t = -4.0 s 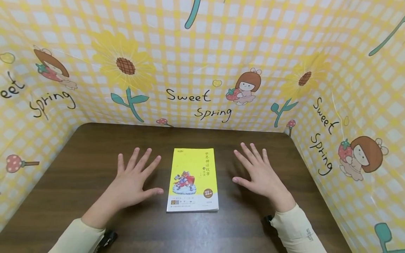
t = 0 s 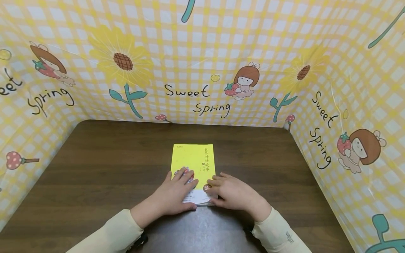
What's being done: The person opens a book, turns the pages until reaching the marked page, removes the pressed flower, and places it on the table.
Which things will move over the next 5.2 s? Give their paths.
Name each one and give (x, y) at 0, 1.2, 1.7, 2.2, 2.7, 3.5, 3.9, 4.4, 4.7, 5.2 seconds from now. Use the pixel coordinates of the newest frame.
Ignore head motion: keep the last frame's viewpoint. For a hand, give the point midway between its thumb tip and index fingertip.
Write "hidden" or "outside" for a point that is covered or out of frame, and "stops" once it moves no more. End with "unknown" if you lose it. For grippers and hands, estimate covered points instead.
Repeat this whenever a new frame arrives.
yellow paperback book: (193, 174) (193, 174) (193, 173) (193, 173) (191, 173) (182, 173) (180, 172) stops
left hand: (192, 192) (194, 191) (193, 183) (188, 182) (174, 182) (168, 185) unknown
right hand: (201, 195) (210, 179) (211, 176) (202, 189) (201, 193) unknown

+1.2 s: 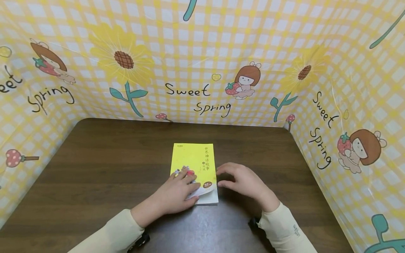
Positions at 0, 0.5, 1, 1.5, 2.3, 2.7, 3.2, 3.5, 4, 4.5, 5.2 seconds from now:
yellow paperback book: (193, 173) (193, 172) (193, 172) (191, 173) (183, 172) (180, 171) stops
left hand: (194, 190) (193, 182) (188, 181) (174, 181) (169, 184) unknown
right hand: (211, 179) (212, 176) (202, 189) (201, 192) unknown

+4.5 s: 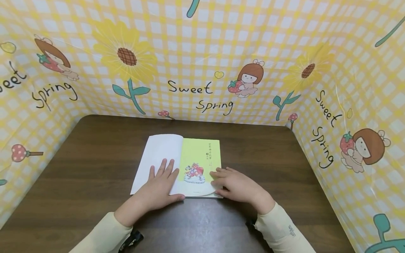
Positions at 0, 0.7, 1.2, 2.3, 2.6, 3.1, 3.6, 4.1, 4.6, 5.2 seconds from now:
left hand: (175, 181) (175, 182) (177, 181) (174, 167) (176, 170) (175, 173) (174, 176) (171, 177) (172, 176) (174, 180)
right hand: (207, 187) (208, 180) (209, 176) (208, 170) (206, 174) (205, 179) (203, 183) stops

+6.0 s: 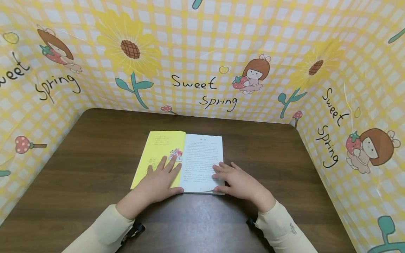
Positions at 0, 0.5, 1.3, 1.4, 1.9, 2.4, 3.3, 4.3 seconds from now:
right hand: (207, 183) (212, 185) (216, 188) (216, 187) (215, 184) (213, 174) (214, 163) (210, 169)

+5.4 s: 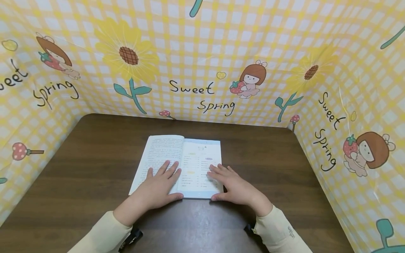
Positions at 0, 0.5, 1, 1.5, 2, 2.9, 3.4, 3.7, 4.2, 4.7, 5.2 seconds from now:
right hand: (202, 185) (202, 187) (202, 186) (204, 188) (212, 191) (210, 180) (213, 172) (213, 167) (210, 174) (208, 178) (207, 182)

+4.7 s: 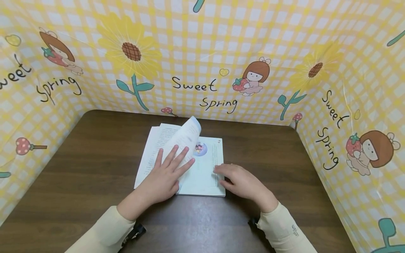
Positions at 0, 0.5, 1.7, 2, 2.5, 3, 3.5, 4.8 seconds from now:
left hand: (179, 169) (178, 175) (176, 177) (176, 178) unknown
right hand: (210, 176) (209, 179) (206, 186) (205, 185) (205, 185) (205, 185) (210, 188) (211, 173)

